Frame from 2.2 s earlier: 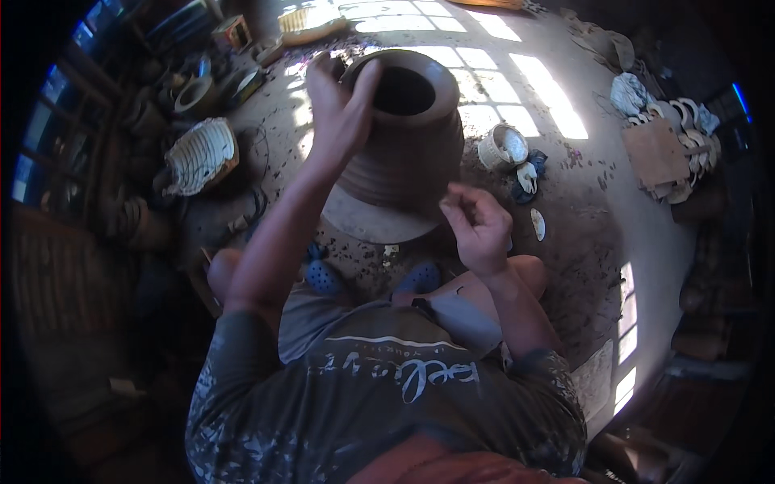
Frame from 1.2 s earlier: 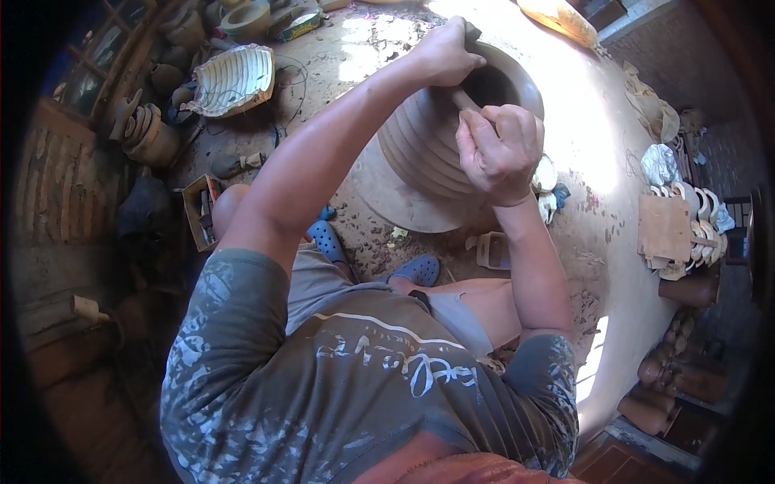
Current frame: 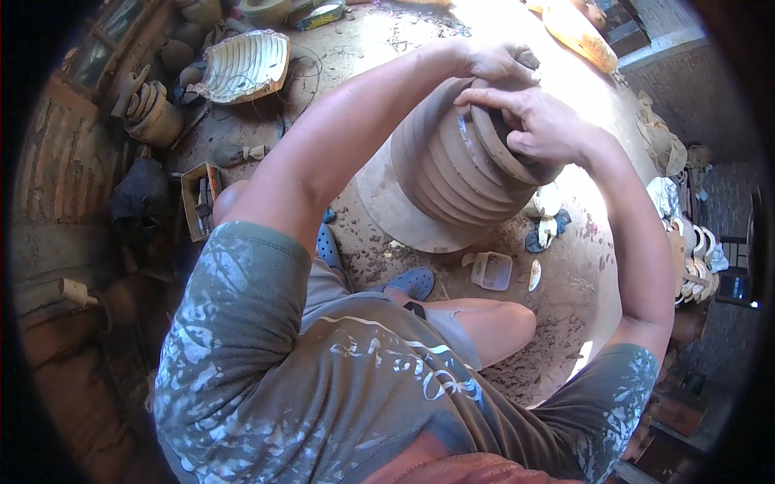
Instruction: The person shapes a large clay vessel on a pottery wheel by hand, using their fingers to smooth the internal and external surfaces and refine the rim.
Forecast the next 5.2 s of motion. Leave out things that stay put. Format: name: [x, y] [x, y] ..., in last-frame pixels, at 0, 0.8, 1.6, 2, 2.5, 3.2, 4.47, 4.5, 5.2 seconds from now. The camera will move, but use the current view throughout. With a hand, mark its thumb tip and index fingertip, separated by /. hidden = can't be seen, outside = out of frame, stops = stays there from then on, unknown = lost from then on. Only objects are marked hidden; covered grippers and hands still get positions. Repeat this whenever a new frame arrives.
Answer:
large ribbed clay pot: [472, 151] [477, 150] [486, 157] [491, 161] [511, 172] [530, 185] [476, 158] stops
round pottery wheel: [434, 196] [431, 198] [460, 215] [465, 220] [479, 219] [502, 242] [438, 212] [439, 211] [433, 201]
small dark lump of clay: [528, 58] [504, 49] [508, 65] [504, 64] [523, 67] [489, 219] [513, 63] [514, 62] [536, 65]
left hand: [537, 86]/[536, 80] [519, 62]/[507, 54] [511, 84]/[508, 62] [512, 86]/[495, 58] [531, 96]/[509, 69] [498, 231]/[482, 223] [515, 69]/[499, 58] [516, 71]/[501, 60] [541, 75]/[535, 68]
right hand: [525, 133]/[462, 97] [556, 228]/[555, 212] [533, 163]/[525, 154] [525, 174]/[516, 151] [462, 201]/[468, 179] [492, 242]/[505, 233] [494, 170]/[495, 162] [494, 170]/[495, 162] [575, 188]/[578, 185]

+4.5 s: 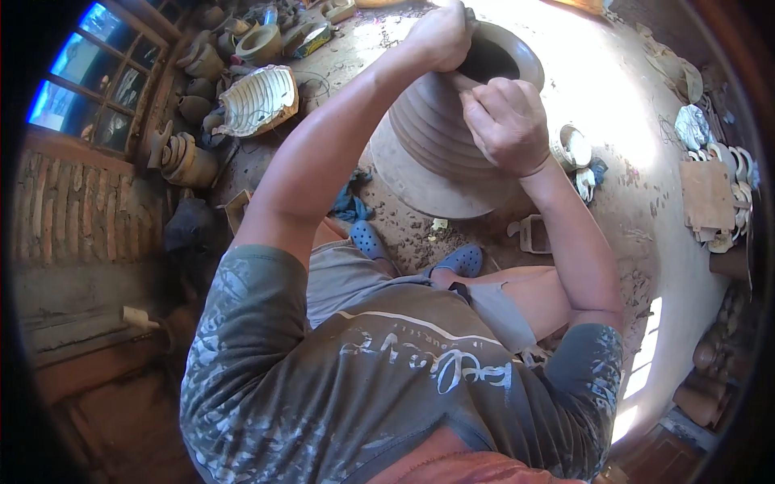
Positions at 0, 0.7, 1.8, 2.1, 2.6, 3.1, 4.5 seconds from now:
round pottery wheel: [444, 167] [443, 164] [433, 160] [439, 164] [448, 167] [466, 169] [461, 162]
small dark lump of clay: [469, 17] [488, 11] [477, 7] [457, 4] [475, 22] [460, 21] [467, 30]
left hand: [472, 23]/[458, 20] [493, 17]/[491, 15] [486, 12]/[488, 13] [471, 9]/[466, 8] [482, 32]/[482, 22] [479, 36]/[468, 27] [475, 42]/[464, 26]
right hand: [473, 109]/[471, 102] [563, 104]/[563, 98] [542, 101]/[498, 107] [582, 149]/[574, 134] [531, 121]/[521, 115] [520, 85]/[510, 81] [480, 117]/[478, 119]

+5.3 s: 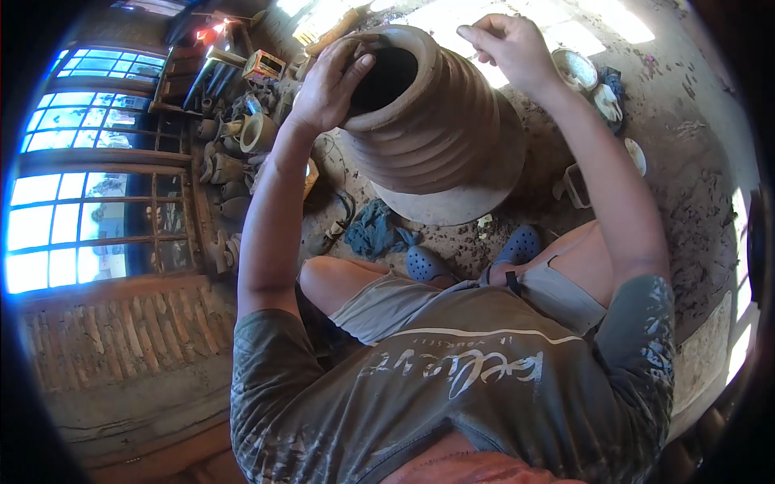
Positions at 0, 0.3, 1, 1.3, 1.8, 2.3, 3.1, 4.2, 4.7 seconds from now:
large ribbed clay pot: [418, 115] [418, 113] [392, 113] [392, 113] [423, 106] [408, 120] [413, 115] [416, 115] [429, 102]
round pottery wheel: [446, 167] [444, 166] [419, 179] [419, 179] [435, 174] [422, 187] [422, 182] [421, 179] [434, 172]
small dark lump of clay: [361, 50] [366, 47] [427, 168] [390, 117] [345, 63] [334, 52] [346, 29] [362, 17] [347, 34]
left hand: [368, 59]/[366, 42] [376, 57]/[369, 40] [436, 169]/[449, 184] [429, 157]/[441, 163] [366, 59]/[334, 63] [364, 43]/[331, 53] [375, 35]/[360, 23] [382, 25]/[387, 20] [361, 38]/[357, 32]
right hand: [460, 34]/[462, 38] [473, 43]/[478, 58] [446, 182]/[435, 162] [462, 179]/[458, 169] [442, 134]/[452, 127] [400, 118]/[393, 117] [450, 95]/[436, 90] [425, 74]/[391, 115] [475, 125]/[458, 109]

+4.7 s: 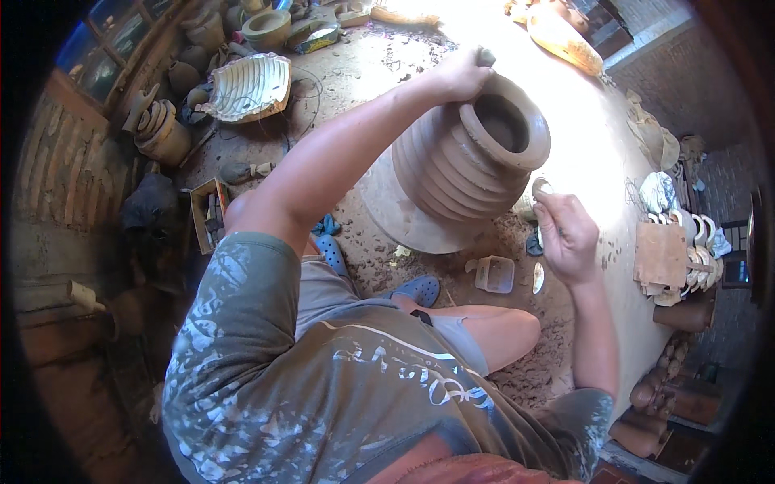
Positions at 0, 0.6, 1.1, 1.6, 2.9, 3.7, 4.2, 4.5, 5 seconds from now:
large ribbed clay pot: [470, 148] [466, 152] [468, 150] [460, 148] [524, 166] [515, 168] [483, 156] [474, 155] [470, 149]
round pottery wheel: [431, 197] [434, 202] [436, 200] [435, 200] [500, 227] [488, 220] [457, 207] [449, 206] [445, 201]
small dark lump of clay: [484, 57] [490, 63] [501, 67] [482, 59] [499, 179] [504, 108] [478, 79] [459, 61] [475, 59]
left hand: [493, 72]/[487, 62] [493, 85]/[481, 68] [500, 88]/[502, 68] [485, 77]/[490, 63] [508, 187]/[493, 174] [513, 118]/[504, 104] [490, 97]/[483, 63] [486, 77]/[456, 62] [493, 80]/[484, 59]
right hand: [538, 210]/[538, 193] [484, 156]/[489, 152] [493, 169]/[495, 160] [550, 169]/[551, 162] [496, 210]/[517, 197] [533, 202]/[535, 197] [537, 173]/[540, 168] [511, 152]/[511, 148] [502, 149]/[501, 146]

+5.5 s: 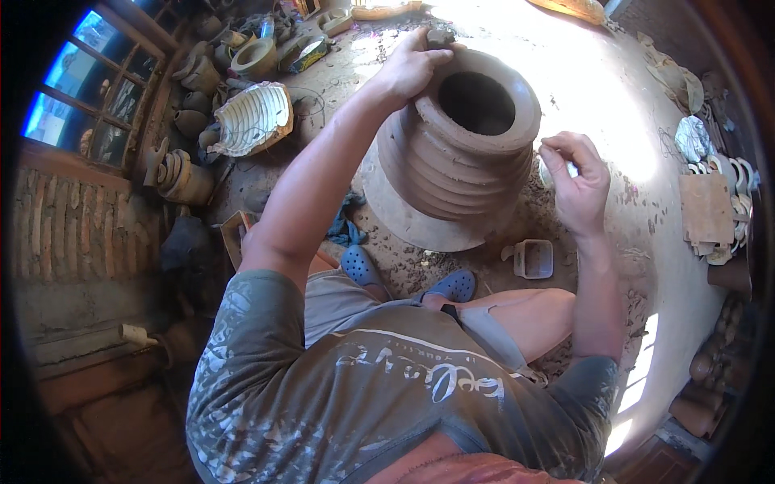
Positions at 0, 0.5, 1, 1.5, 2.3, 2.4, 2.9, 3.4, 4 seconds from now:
large ribbed clay pot: [460, 137] [466, 142] [480, 137] [474, 141] [473, 142] [475, 142] [473, 142] [507, 155] [507, 155]
round pottery wheel: [436, 197] [438, 205] [451, 204] [451, 200] [450, 204] [454, 201] [455, 202] [485, 217] [485, 217]
small dark lump of clay: [438, 39] [407, 65] [413, 92] [460, 87] [457, 86] [461, 85] [456, 82] [440, 152] [472, 227]
left hand: [456, 51]/[458, 38] [422, 72]/[402, 60] [401, 85]/[431, 85] [465, 82]/[458, 80] [468, 96]/[459, 91] [472, 96]/[463, 92] [469, 90]/[459, 85] [457, 167]/[449, 143] [480, 209]/[464, 243]
right hand: [544, 151]/[543, 146] [512, 181]/[523, 122] [444, 193]/[456, 131] [550, 118]/[548, 114] [499, 157]/[503, 151] [556, 112]/[549, 92] [548, 113]/[532, 103] [474, 228]/[497, 197] [480, 250]/[487, 235]

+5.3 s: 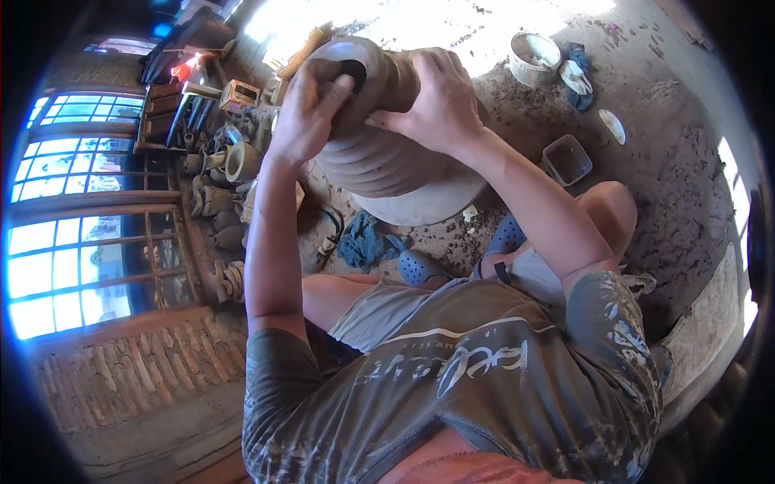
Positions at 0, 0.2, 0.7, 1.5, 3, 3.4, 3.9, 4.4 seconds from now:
round pottery wheel: [419, 169] [417, 168] [410, 164] [419, 172] [441, 164] [441, 157] [433, 169] [423, 168]
small dark lump of clay: [326, 73] [283, 72] [309, 70] [308, 67] [333, 70] [332, 69] [334, 73] [340, 74]
left hand: [350, 73]/[323, 66] [322, 63]/[276, 73] [348, 79]/[308, 61] [333, 60]/[306, 65] [361, 74]/[332, 62] [359, 73]/[333, 63] [362, 76]/[332, 63] [370, 80]/[332, 58]
right hand: [378, 112]/[403, 54] [361, 129]/[384, 43] [366, 131]/[387, 65] [412, 101]/[408, 75] [383, 124]/[380, 69] [337, 218]/[327, 157] [407, 59]/[405, 64] [391, 61]/[386, 65]

